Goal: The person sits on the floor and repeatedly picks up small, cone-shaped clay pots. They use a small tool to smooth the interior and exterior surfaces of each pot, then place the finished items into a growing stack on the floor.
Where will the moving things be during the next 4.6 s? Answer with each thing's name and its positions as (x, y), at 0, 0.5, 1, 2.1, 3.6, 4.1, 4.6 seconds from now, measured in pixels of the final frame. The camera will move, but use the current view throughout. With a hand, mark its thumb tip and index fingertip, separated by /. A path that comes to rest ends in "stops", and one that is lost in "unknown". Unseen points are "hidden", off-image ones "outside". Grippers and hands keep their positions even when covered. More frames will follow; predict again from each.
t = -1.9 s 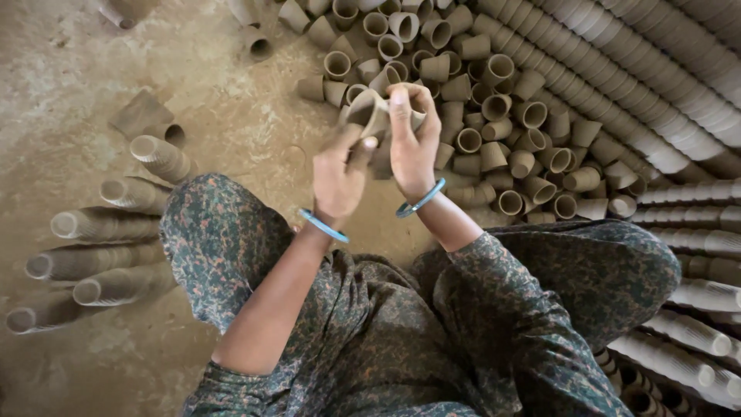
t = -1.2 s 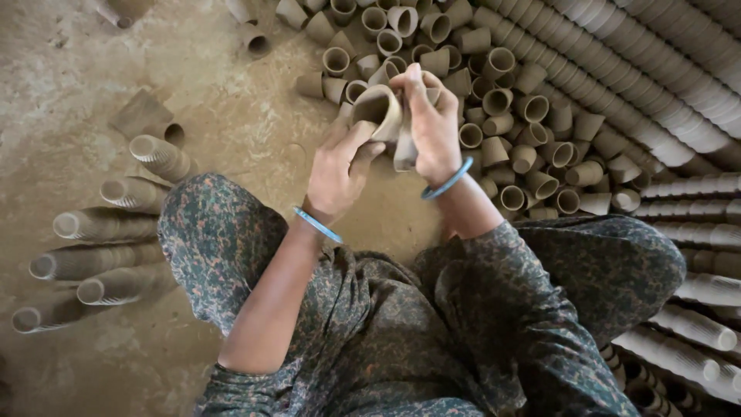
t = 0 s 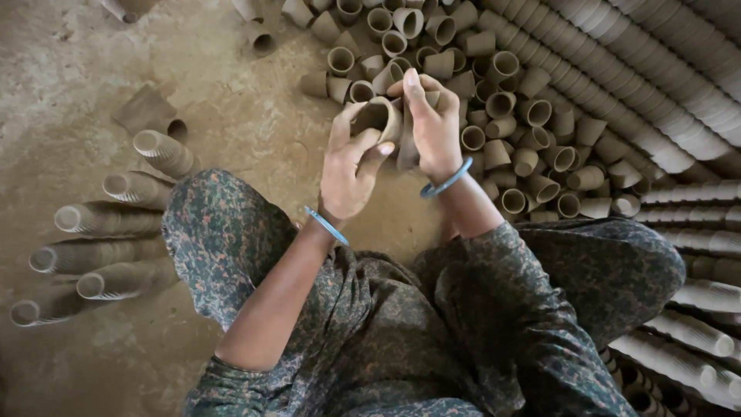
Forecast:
small clay cup: (376, 122) (362, 115) (354, 121) (376, 118) (366, 112) (368, 117) (350, 118)
flat piece of sandpaper: (409, 139) (398, 125) (369, 149) (406, 142) (393, 141) (396, 144) (403, 128)
left hand: (389, 143)/(384, 130) (368, 128)/(362, 121) (351, 122)/(354, 126) (375, 139)/(369, 122) (374, 132)/(361, 115) (368, 137)/(360, 125) (314, 99)/(337, 90)
right hand: (412, 75)/(394, 88) (380, 100)/(380, 96) (364, 112)/(370, 100) (400, 80)/(393, 92) (394, 82)/(380, 94) (391, 87)/(383, 99) (399, 70)/(386, 85)

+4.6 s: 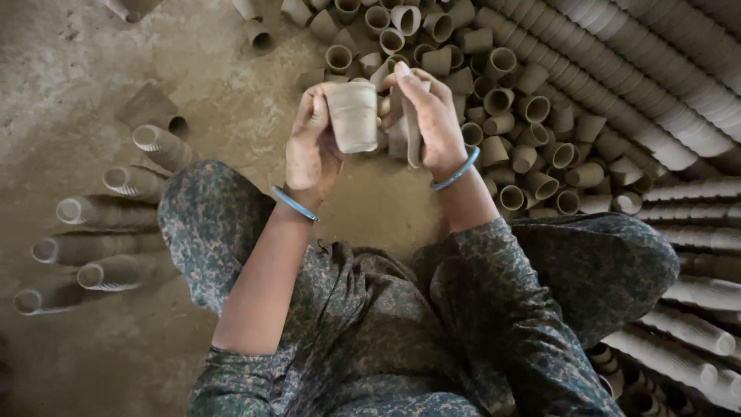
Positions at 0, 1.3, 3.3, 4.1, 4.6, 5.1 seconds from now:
small clay cup: (352, 116) (113, 329) hidden hidden hidden hidden
flat piece of sandpaper: (405, 127) (396, 138) hidden (451, 143) (441, 110) (415, 136)
small clay cup: hidden hidden hidden (411, 123) (387, 126) (387, 143)
left hand: (317, 97)/(340, 89) (119, 328)/(91, 326) (258, 68)/(260, 40) (395, 107)/(378, 76) (366, 85)/(386, 112) (380, 125)/(385, 123)
right hand: (402, 69)/(389, 84) (405, 82)/(385, 109) (423, 160)/(438, 146) (430, 107)/(419, 122) (415, 101)/(429, 46) (378, 174)/(386, 107)

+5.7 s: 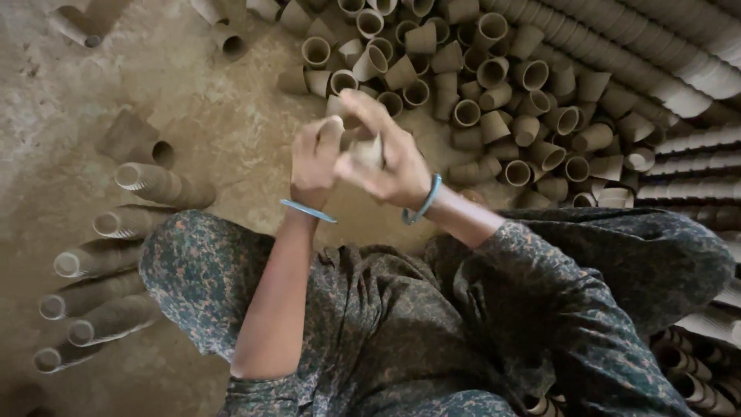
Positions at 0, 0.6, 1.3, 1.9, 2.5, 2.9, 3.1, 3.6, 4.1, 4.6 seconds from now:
flat piece of sandpaper: (367, 153) (374, 153) (374, 156) (383, 120) (356, 176) (378, 168) (375, 150) (371, 151) (368, 168) (396, 160)
small clay cup: (350, 151) (357, 156) (357, 162) (373, 173) (339, 170) (364, 171) (359, 165) (355, 170) (350, 168) (379, 178)
left hand: (338, 126)/(341, 146) (338, 136)/(337, 133) (333, 142)/(332, 134) (356, 147)/(356, 152) (344, 146)/(342, 141) (349, 141)/(347, 137) (341, 133)/(341, 142) (342, 144)/(339, 149) (337, 161)/(338, 140) (362, 148)/(355, 163)
right hand: (339, 169)/(340, 108) (358, 136)/(349, 100) (357, 129)/(343, 107) (368, 105)/(359, 82) (327, 209)/(328, 148) (367, 141)/(361, 112) (358, 130)/(350, 106) (354, 136)/(343, 118) (343, 183)/(347, 124) (372, 120)/(342, 136)

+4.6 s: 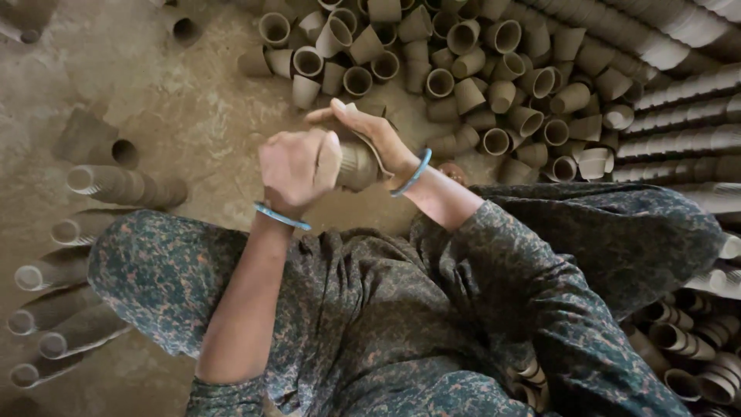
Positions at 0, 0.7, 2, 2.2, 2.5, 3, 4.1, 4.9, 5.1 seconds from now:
flat piece of sandpaper: (370, 145) hidden hidden hidden hidden (363, 105) (314, 185) (329, 143) (335, 133)
small clay cup: (354, 166) (306, 120) (178, 276) (179, 267) (172, 264) hidden hidden hidden hidden
small clay cup: hidden hidden hidden hidden hidden hidden (326, 149) (323, 174) (322, 178)
left hand: (332, 135)/(327, 151) (255, 96)/(305, 110) (195, 262)/(187, 254) (194, 254)/(184, 247) (181, 255)/(173, 252) outside (308, 149)/(303, 131) (299, 151)/(299, 146) (298, 150)/(307, 165)
right hand: (340, 103)/(311, 124) (446, 140)/(467, 132) (402, 115)/(417, 114) (405, 117)/(422, 114) (396, 111)/(409, 105) (336, 75)/(344, 75) (281, 200)/(280, 123) (303, 115)/(302, 80) (314, 94)/(301, 96)

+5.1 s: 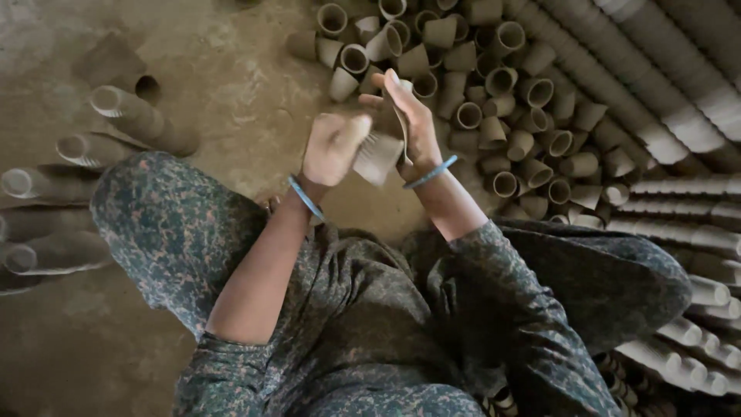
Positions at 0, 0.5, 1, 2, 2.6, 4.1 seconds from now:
flat piece of sandpaper: (399, 122) (375, 161) (395, 113) (388, 130) (396, 128) (418, 120)
small clay cup: (376, 158) (364, 152) (374, 156) (371, 146) (379, 157) (133, 201)
left hand: (365, 125)/(366, 142) (362, 125)/(370, 118) (358, 122)/(358, 135) (361, 129)/(362, 115) (366, 115)/(369, 137) (141, 186)/(136, 181)
right hand: (399, 79)/(377, 80) (339, 168)/(370, 79) (372, 106)/(378, 76) (367, 121)/(374, 90) (394, 94)/(365, 107) (421, 79)/(403, 83)

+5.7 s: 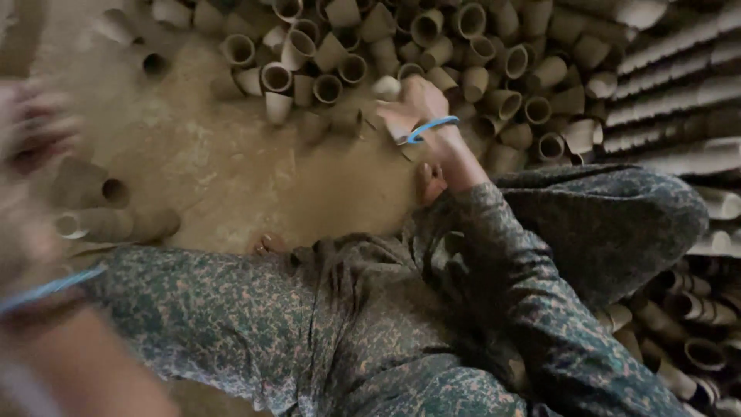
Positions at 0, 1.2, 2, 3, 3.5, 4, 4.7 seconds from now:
flat piece of sandpaper: (399, 125) (310, 146) (308, 171) (324, 125) (315, 130) (309, 149) (327, 144)
small clay cup: (388, 89) (297, 158) (298, 167) (311, 164) (249, 145) (184, 243) (139, 310)
right hand: (375, 107)/(401, 106) (294, 146)/(290, 109) (281, 199)/(276, 117) (303, 93)/(293, 91) (293, 89)/(286, 99) (293, 101)/(272, 108) (308, 110)/(300, 120)

